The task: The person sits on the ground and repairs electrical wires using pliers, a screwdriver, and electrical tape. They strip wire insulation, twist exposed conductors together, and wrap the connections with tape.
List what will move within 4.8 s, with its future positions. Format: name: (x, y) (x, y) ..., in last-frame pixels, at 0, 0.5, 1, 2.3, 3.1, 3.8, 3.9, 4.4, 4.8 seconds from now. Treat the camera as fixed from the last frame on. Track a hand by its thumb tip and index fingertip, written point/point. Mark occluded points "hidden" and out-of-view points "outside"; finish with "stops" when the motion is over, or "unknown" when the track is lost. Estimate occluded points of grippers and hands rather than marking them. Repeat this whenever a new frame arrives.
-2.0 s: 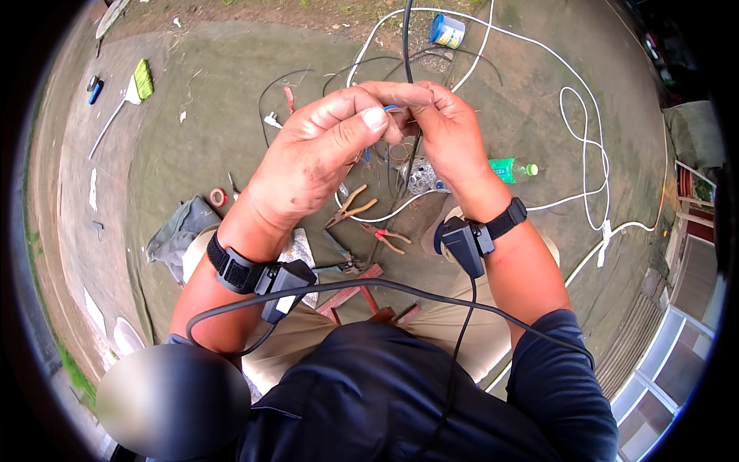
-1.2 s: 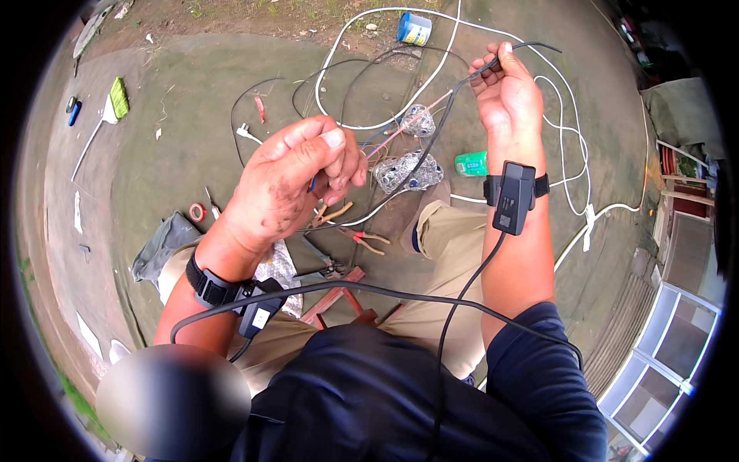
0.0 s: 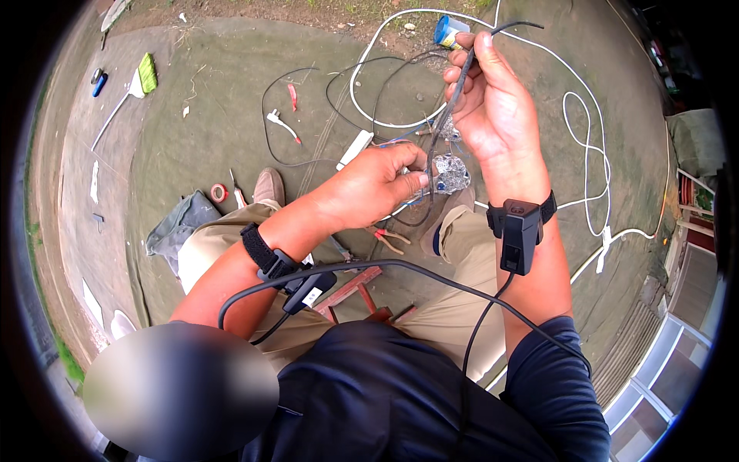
black cable sheath: (460, 87) (416, 104) (419, 113) (511, 105) (472, 86) (406, 102) (406, 99) (416, 125) (473, 99)
blue and brown wires: (410, 199) (353, 103) (354, 129) (314, 138) (388, 143) (357, 100) (354, 100) (365, 124) (301, 122)
left hand: (420, 178)/(427, 170) (391, 127)/(372, 137) (358, 73)/(373, 98) (313, 125)/(301, 127) (408, 172)/(396, 176) (341, 78)/(355, 96) (333, 67)/(351, 92) (352, 55)/(361, 102) (275, 63)/(280, 103)
right hand: (490, 38)/(459, 41) (425, 68)/(401, 76) (447, 57)/(425, 70) (593, 66)/(585, 73) (558, 40)/(521, 24) (454, 55)/(422, 55) (468, 51)/(434, 51) (485, 37)/(466, 69) (557, 55)/(546, 70)

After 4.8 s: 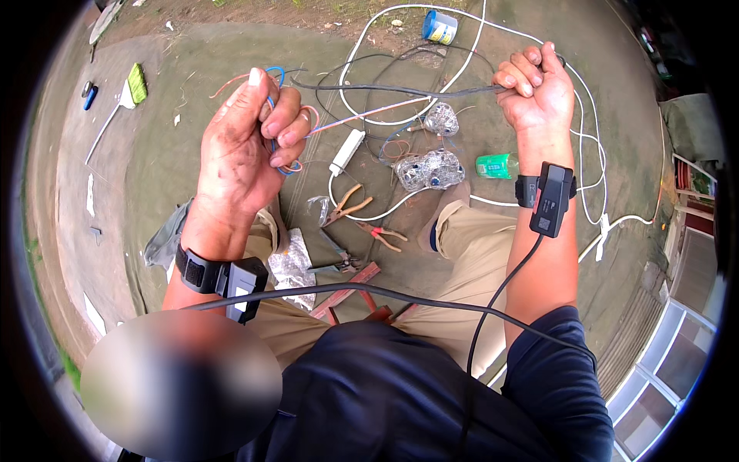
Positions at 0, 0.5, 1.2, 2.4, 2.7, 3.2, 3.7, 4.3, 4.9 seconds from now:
black cable sheath: (462, 92) (487, 90) (422, 77) (412, 78) (418, 107) (403, 129) (473, 99) (514, 104) (536, 92)
blue and brown wires: (286, 127) (210, 138) (360, 109) (384, 134) (355, 124) (367, 126) (317, 159) (212, 161) (206, 104)
left hand: (256, 69)/(264, 109) (192, 94)/(199, 119) (386, 157)/(353, 135) (389, 138)/(386, 153) (351, 118)/(359, 123) (362, 84)/(373, 105) (318, 103)/(325, 123) (197, 113)/(204, 130) (224, 99)/(228, 111)
right hand: (546, 43)/(535, 59) (586, 72)/(574, 78) (504, 16)/(475, 10) (458, 30)/(428, 35) (475, 29)/(451, 36) (441, 38)/(416, 52) (536, 39)/(519, 47) (582, 77)/(567, 76) (557, 44)/(532, 48)

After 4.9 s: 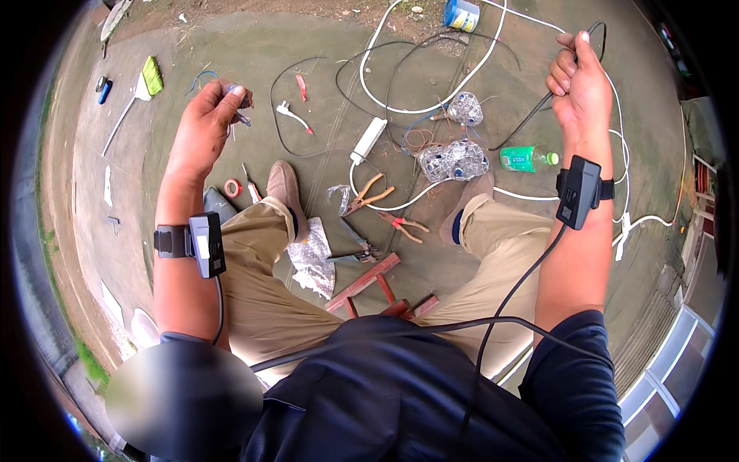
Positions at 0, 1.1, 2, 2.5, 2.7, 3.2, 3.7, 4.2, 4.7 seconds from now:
black cable sheath: (560, 83) (463, 25) (382, 24) (195, 86) (195, 87) (222, 106) stops
blue and brown wires: (222, 95) (345, 105) stops
left hand: (238, 89)/(243, 101) (296, 74)/(281, 55) (301, 60)/(304, 66) (137, 95)/(146, 87) (124, 113)/(127, 107) (135, 102)/(139, 95) (133, 122)/(144, 106) (140, 132)/(149, 117) (147, 137)/(158, 120)
right hand: (582, 34)/(557, 38) (473, 39)/(448, 61) (455, 54)/(431, 68) (481, 45)/(471, 38) (467, 50)/(459, 44) (399, 157)/(399, 151) (390, 195)/(391, 191) (396, 195)/(395, 190) (398, 199)/(397, 194)

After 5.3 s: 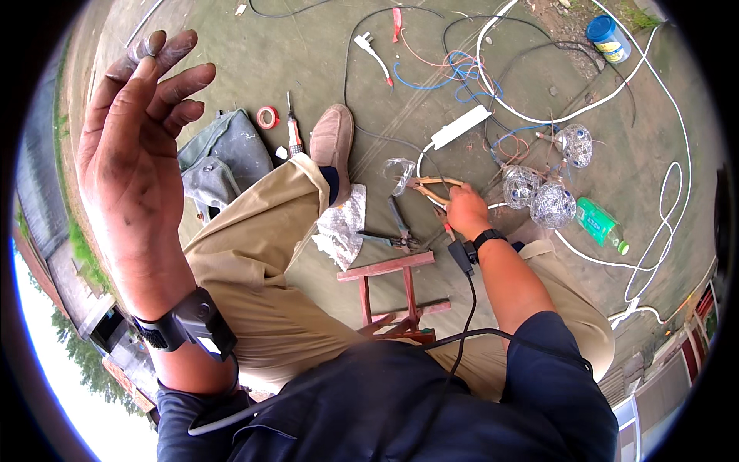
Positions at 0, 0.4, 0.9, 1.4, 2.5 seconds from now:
yellow-handled pliers: (434, 189) (433, 205) (436, 200) (437, 202) (665, 321)
red-handled pliers: (446, 224) (446, 224) hidden hidden (530, 196)
left hand: (136, 76)/(167, 37) (154, 62)/(179, 32) (168, 62)/(191, 31) (174, 55)/(196, 28) (576, 339)/(569, 253)
right hand: (450, 207)/(455, 199) (441, 230)/(447, 223) (439, 224)/(454, 219) (441, 224)/(449, 223) (606, 268)/(585, 247)

